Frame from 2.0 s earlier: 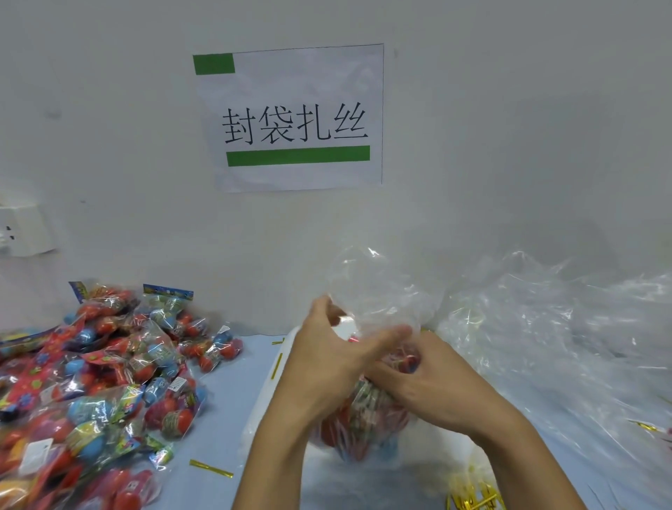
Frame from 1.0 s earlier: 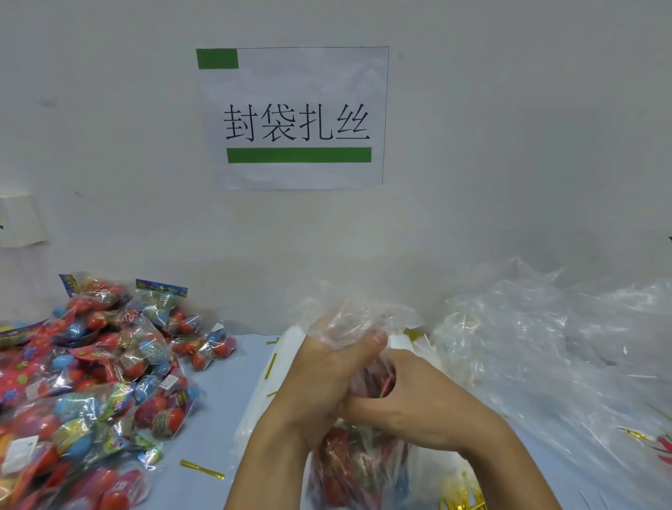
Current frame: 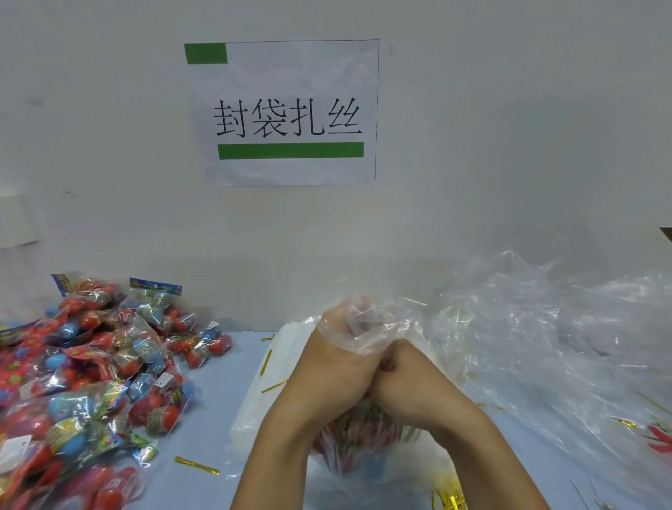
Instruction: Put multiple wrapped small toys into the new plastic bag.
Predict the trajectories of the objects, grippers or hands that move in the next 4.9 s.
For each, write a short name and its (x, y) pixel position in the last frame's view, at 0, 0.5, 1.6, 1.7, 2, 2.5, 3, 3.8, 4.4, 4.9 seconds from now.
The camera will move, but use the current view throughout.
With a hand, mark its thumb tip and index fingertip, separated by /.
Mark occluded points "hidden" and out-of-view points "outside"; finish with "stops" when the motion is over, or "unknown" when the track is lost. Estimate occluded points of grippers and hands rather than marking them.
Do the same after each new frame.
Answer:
clear plastic bag of wrapped toys: (360, 429) (361, 440) (392, 340) (391, 346) (386, 375) (418, 338) (382, 340) (411, 356) (396, 358) (395, 420)
left hand: (393, 325)/(394, 333) (397, 332)/(385, 333) (406, 323)/(377, 287) (394, 315)/(391, 302) (382, 318)/(409, 342) (428, 402)/(393, 304) (362, 307)/(380, 307) (371, 342)/(394, 346) (383, 330)/(396, 325) (414, 333)/(412, 342)
right hand: (367, 376)/(364, 397) (352, 385)/(363, 385) (431, 292)/(397, 313) (431, 288)/(402, 311) (411, 286)/(369, 288) (472, 304)/(426, 301) (416, 278)/(375, 316) (465, 282)/(413, 302) (429, 278)/(387, 291) (387, 341)/(375, 364)

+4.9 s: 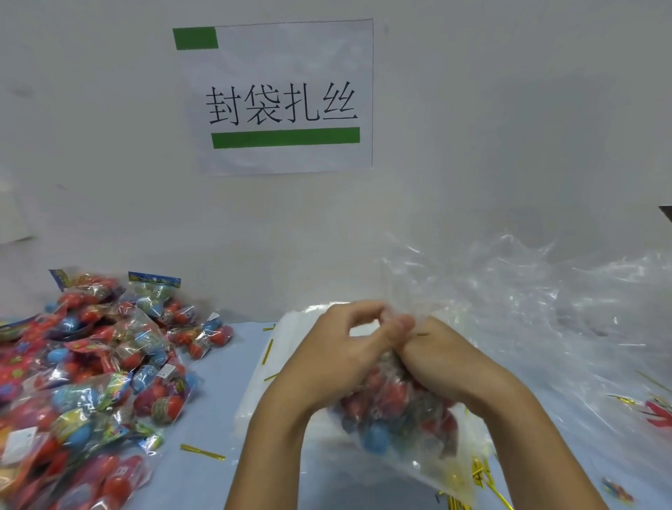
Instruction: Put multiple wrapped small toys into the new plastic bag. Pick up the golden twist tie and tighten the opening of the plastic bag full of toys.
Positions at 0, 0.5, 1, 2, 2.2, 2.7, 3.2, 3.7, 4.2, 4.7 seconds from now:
clear plastic bag of wrapped toys: (397, 402) (360, 407) (345, 401) (334, 385) (289, 366) (299, 366) (309, 368) (357, 400) (370, 403) (373, 397)
golden twist tie: hidden hidden hidden hidden (382, 349) (382, 349) (381, 352) (373, 326) hidden hidden
left hand: (414, 315)/(412, 325) (349, 317)/(354, 325) (346, 300)/(346, 318) (313, 300)/(323, 298) (258, 289)/(264, 285) (270, 288)/(274, 283) (283, 292)/(285, 285) (347, 301)/(357, 316) (362, 306)/(379, 321) (356, 304)/(368, 327)
right hand: (388, 326)/(376, 349) (335, 333)/(365, 365) (336, 325)/(330, 344) (382, 320)/(363, 318) (416, 330)/(395, 321) (401, 380)/(394, 393) (402, 365)/(396, 376) (395, 319)/(390, 336) (368, 328)/(366, 344) (373, 322)/(368, 342)

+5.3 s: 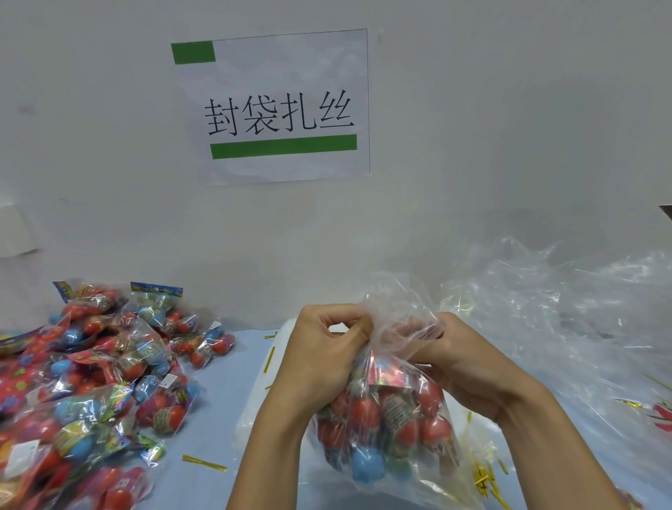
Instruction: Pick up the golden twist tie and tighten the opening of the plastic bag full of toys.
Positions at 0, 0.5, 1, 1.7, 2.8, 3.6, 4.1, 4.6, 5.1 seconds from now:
clear plastic bag of wrapped toys: (384, 415) (392, 426) (395, 419) (394, 413) (403, 412) (395, 413) (391, 413) (397, 423) (394, 422)
golden twist tie: hidden hidden hidden (371, 343) hidden hidden (358, 368) (355, 368) (361, 368)
left hand: (377, 308)/(391, 326) (384, 327)/(399, 343) (397, 327)/(407, 327) (352, 332)/(372, 320) (371, 358)/(388, 349) unknown
right hand: (378, 349)/(373, 352) (385, 375)/(369, 354) (367, 366)/(345, 336) (384, 342)/(381, 348) (368, 356)/(376, 364) unknown

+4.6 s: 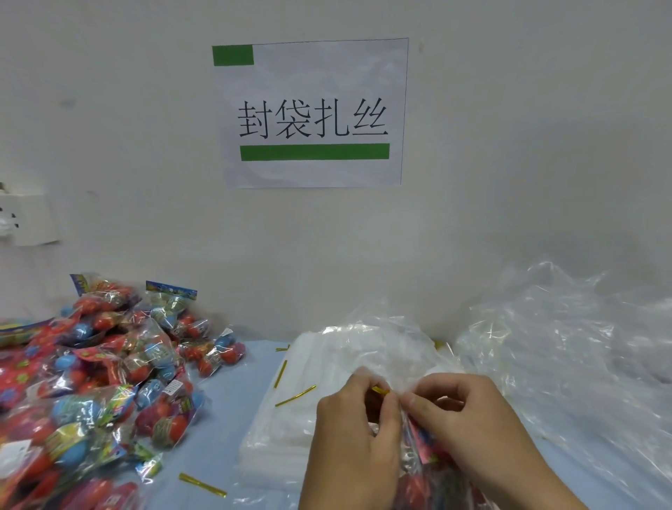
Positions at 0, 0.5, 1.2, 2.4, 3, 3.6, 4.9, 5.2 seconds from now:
clear plastic bag of wrapped toys: (428, 463) (426, 461) (428, 462) (424, 465) (417, 461) (413, 464) stops
golden twist tie: (382, 391) (389, 392) (399, 394) hidden (406, 391) (393, 388) (410, 394) (411, 392)
left hand: (393, 392)/(398, 405) (404, 392)/(419, 382) (394, 392)/(400, 401) (393, 395)/(416, 398) (392, 382)/(406, 390) (380, 357)/(388, 381) (387, 389)/(414, 389) (393, 385)/(419, 382)
right hand: (394, 396)/(397, 415) (396, 387)/(391, 388) (398, 390)/(399, 401) (406, 406)/(404, 417) (398, 360)/(392, 388) (398, 363)/(392, 382) (409, 365)/(402, 391) (411, 363)/(404, 387)

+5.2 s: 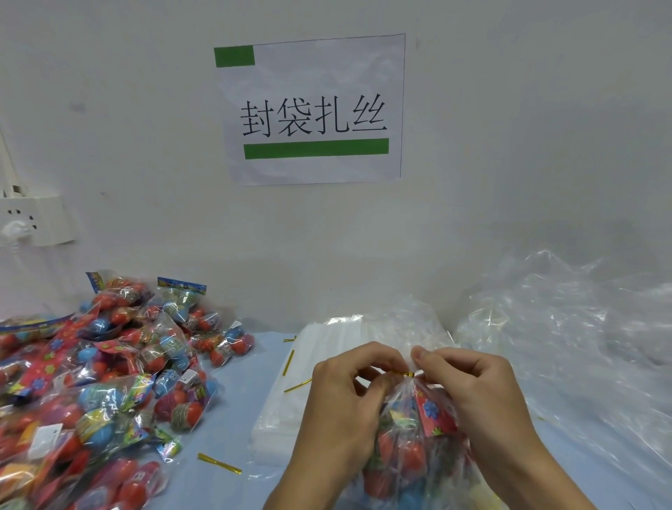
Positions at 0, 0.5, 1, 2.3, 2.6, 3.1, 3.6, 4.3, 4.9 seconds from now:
clear plastic bag of wrapped toys: (414, 442) (413, 443) (408, 447) (411, 438) (413, 441) (418, 449) (415, 455) (427, 444) (432, 382)
golden twist tie: (410, 374) (406, 373) (398, 374) (405, 366) (408, 369) (408, 378) (412, 388) (423, 372) (468, 326)
left hand: (394, 368)/(417, 365) (388, 363)/(402, 377) (388, 358)/(391, 390) (396, 362)/(410, 364) (401, 359)/(403, 373) (403, 362)/(409, 400) (412, 392)/(419, 406) (416, 371)/(426, 375) (429, 355)/(377, 310)
right hand: (410, 347)/(403, 370) (408, 348)/(402, 369) (399, 353)/(398, 376) (413, 344)/(405, 362) (410, 345)/(404, 363) (410, 349)/(408, 369) (412, 352)/(414, 380) (423, 342)/(419, 359) (490, 306)/(477, 323)

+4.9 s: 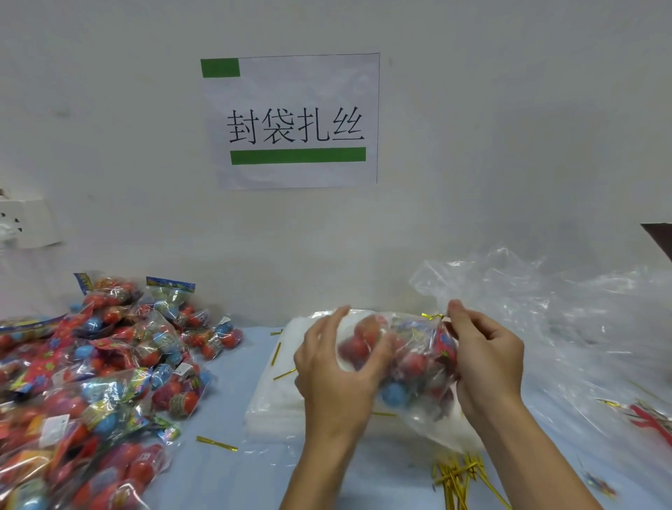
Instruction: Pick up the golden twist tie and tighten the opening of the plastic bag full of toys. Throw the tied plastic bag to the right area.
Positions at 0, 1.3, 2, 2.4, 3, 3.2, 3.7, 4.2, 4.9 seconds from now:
clear plastic bag of wrapped toys: (401, 363) (427, 305) hidden hidden hidden hidden hidden hidden hidden
golden twist tie: (432, 315) (479, 282) hidden hidden hidden hidden hidden hidden hidden
large crumpled clear plastic bag with red print: (556, 342) (556, 342) (556, 342) (556, 342) (556, 342) (556, 342) (556, 342) (556, 342) (620, 330)
left hand: (397, 340)/(355, 304) (335, 323)/(353, 327) (354, 372)/(359, 360) (341, 374)/(326, 361) (333, 363)/(330, 343) (367, 385)/(363, 359) (363, 381)/(360, 359) (375, 361)/(384, 361) (374, 360)/(384, 348)
right hand: (450, 299)/(438, 313) (448, 298)/(434, 308) (442, 327)/(432, 309) (395, 391)/(381, 377) (453, 376)/(443, 352) (426, 398)/(431, 384) (481, 362)/(469, 352) (379, 389)/(375, 384) (554, 307)/(582, 286)

